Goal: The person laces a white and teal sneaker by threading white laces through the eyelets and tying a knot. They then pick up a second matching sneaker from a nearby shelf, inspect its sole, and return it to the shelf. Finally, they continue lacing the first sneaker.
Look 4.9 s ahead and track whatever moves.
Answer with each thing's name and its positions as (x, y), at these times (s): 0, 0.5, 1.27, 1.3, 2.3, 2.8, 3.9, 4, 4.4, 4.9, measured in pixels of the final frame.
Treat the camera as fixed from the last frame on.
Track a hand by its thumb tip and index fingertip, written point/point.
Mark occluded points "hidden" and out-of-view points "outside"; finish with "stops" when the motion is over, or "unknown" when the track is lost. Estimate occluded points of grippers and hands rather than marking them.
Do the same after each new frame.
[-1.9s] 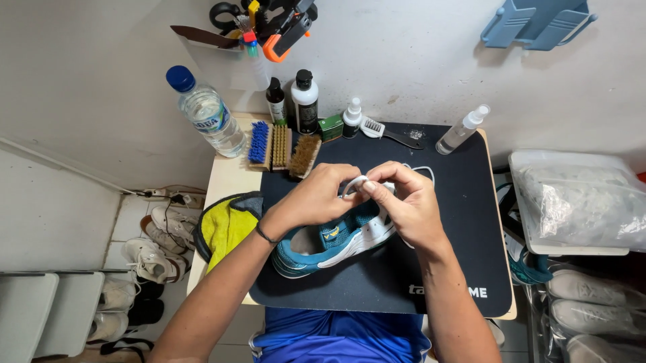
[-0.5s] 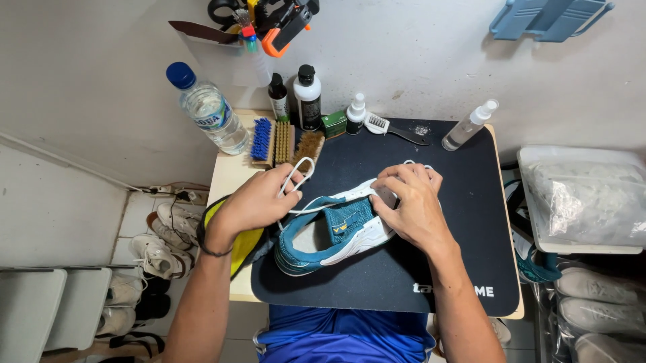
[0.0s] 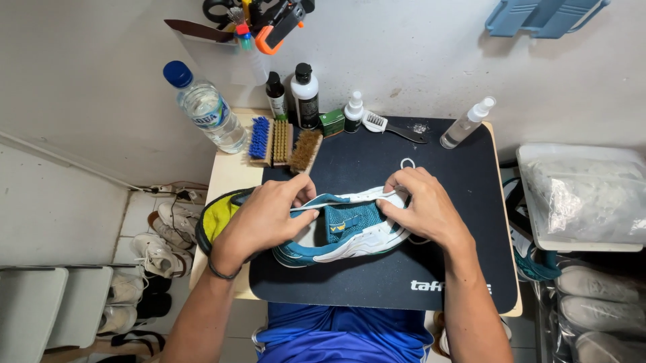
white and teal sneaker: (345, 228) (351, 224) (368, 217) (369, 217) (360, 218) (359, 219) (364, 217) (363, 217) (361, 221) (371, 218)
white shoelace: (338, 203) (358, 195) (371, 192) (370, 192) (350, 196) (355, 190) (322, 191) (316, 186) (334, 193) (375, 194)
left hand: (313, 215)/(312, 201) (309, 203)/(315, 199) (336, 202)/(335, 188) (334, 201)/(333, 193) (312, 193)/(308, 179) (316, 192)/(305, 194) (261, 183)/(265, 175) (250, 183)/(252, 167) (270, 214)/(265, 188) (340, 207)/(347, 197)
right hand: (382, 204)/(391, 196) (414, 244)/(421, 191) (422, 191)/(414, 172) (412, 192)/(407, 173) (391, 189)/(393, 180) (389, 188)/(401, 186) (406, 192)/(416, 216) (406, 190)/(417, 214) (408, 202)/(410, 227) (419, 182)/(409, 199)

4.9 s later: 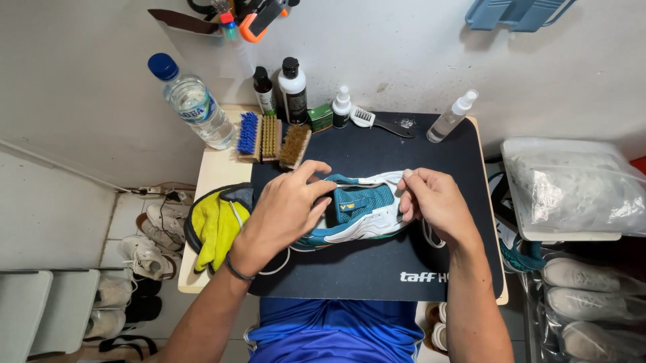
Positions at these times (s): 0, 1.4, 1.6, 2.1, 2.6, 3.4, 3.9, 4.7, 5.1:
white shoelace: (361, 186) (344, 183) (344, 187) (360, 187) (352, 186) (349, 187) (363, 181) (390, 167) (424, 166)
left hand: (327, 198)/(334, 188) (282, 185)/(280, 191) (278, 189)/(275, 195) (312, 194)/(314, 180) (299, 195)/(288, 205) (303, 191)/(309, 179) (315, 188)/(311, 193) (304, 194)/(305, 198) (310, 186)/(307, 172)
right hand: (404, 174)/(396, 191) (403, 177)/(397, 175) (399, 175)/(394, 172) (410, 209)/(406, 212) (402, 212)/(398, 226) (400, 211)/(397, 227) (409, 202)/(403, 221) (470, 183)/(452, 179) (434, 193)/(421, 204)

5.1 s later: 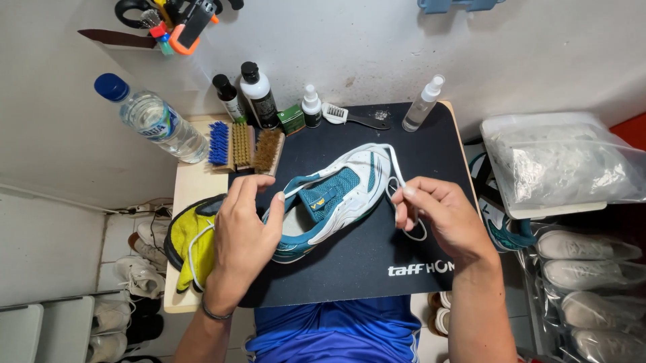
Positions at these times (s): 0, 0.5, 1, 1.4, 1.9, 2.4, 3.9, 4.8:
white shoelace: (392, 161) (390, 193) (400, 166) (372, 169) (379, 167) (383, 179) (384, 165) (380, 163)
left hand: (276, 195)/(272, 180) (348, 182)/(355, 165) (360, 170)/(361, 163) (361, 167)/(360, 161) (363, 161)/(356, 157) (377, 168)/(381, 166) (388, 145)/(390, 146) (398, 170)/(392, 185)
right hand: (404, 188)/(393, 200) (426, 224)/(416, 238) (414, 173)/(421, 147) (375, 174)/(379, 169) (388, 177)/(387, 176) (379, 176)/(382, 171) (383, 183)/(377, 189) (384, 176)/(373, 185)

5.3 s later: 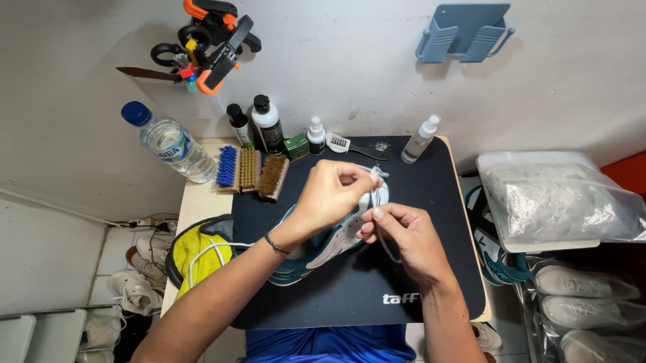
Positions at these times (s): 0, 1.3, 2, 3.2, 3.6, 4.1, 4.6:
white shoelace: (376, 197) (367, 185) (377, 187) (401, 226) (398, 228) (395, 231) (336, 213)
left hand: (376, 180)/(380, 185) (351, 131)/(364, 142) (365, 118)/(378, 128) (353, 215)/(352, 212) (356, 215)/(357, 215) (337, 216)/(335, 219) (291, 218)/(277, 212)
right hand: (373, 208)/(363, 218) (373, 237)/(377, 236) (376, 247)/(375, 246) (372, 211)/(375, 204) (369, 216)/(370, 210) (367, 217)/(366, 212) (362, 215)/(363, 209)

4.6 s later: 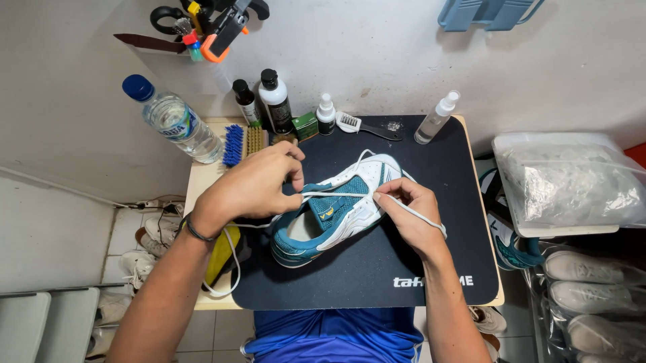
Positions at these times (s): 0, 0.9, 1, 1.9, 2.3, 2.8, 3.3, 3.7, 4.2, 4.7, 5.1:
white and teal sneaker: (338, 212) (335, 210) (334, 211) (325, 212) (324, 215) (328, 219) (328, 213) (327, 213) (337, 219) (339, 215) (334, 214)
white shoelace: (348, 195) (348, 197) (345, 198) (331, 205) (335, 204) (366, 194) (344, 204) (333, 202) (377, 194) (374, 195) (364, 196)
left hand: (301, 199)/(287, 193) (290, 203)/(279, 201) (281, 208)/(278, 208) (251, 239)/(252, 238) (293, 208)/(300, 200) (336, 203)/(334, 205) (297, 218)/(294, 219) (324, 181)/(322, 182) (355, 194)/(356, 185) (352, 200)/(352, 197) (335, 206)/(327, 209)
right hand: (375, 196)/(376, 190) (380, 191)/(379, 192) (381, 184)/(382, 185) (378, 187)/(378, 191) (375, 183)/(376, 189) (373, 184)/(374, 190) (387, 170)/(385, 175) (381, 171)/(381, 177) (397, 163)/(381, 178) (399, 164)/(383, 180) (393, 171)/(384, 178)

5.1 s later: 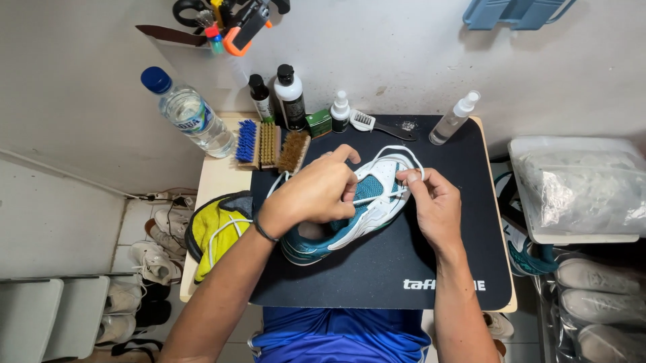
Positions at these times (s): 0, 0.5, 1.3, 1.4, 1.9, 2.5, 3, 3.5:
white shoelace: (378, 197) (353, 197) (375, 197) (375, 196) (370, 198) (370, 197) (370, 196) (353, 200)
left hand: (349, 205)/(341, 208) (314, 200)/(312, 197) (361, 201)/(354, 194) (361, 207)/(355, 199) (348, 204)/(340, 204) (349, 193)/(342, 199) (343, 180)/(343, 189) (330, 210)/(323, 207)
right hand: (409, 172)/(400, 179) (405, 177)/(404, 178) (403, 177)/(403, 176) (403, 177)/(404, 176) (397, 182)/(400, 179) stops

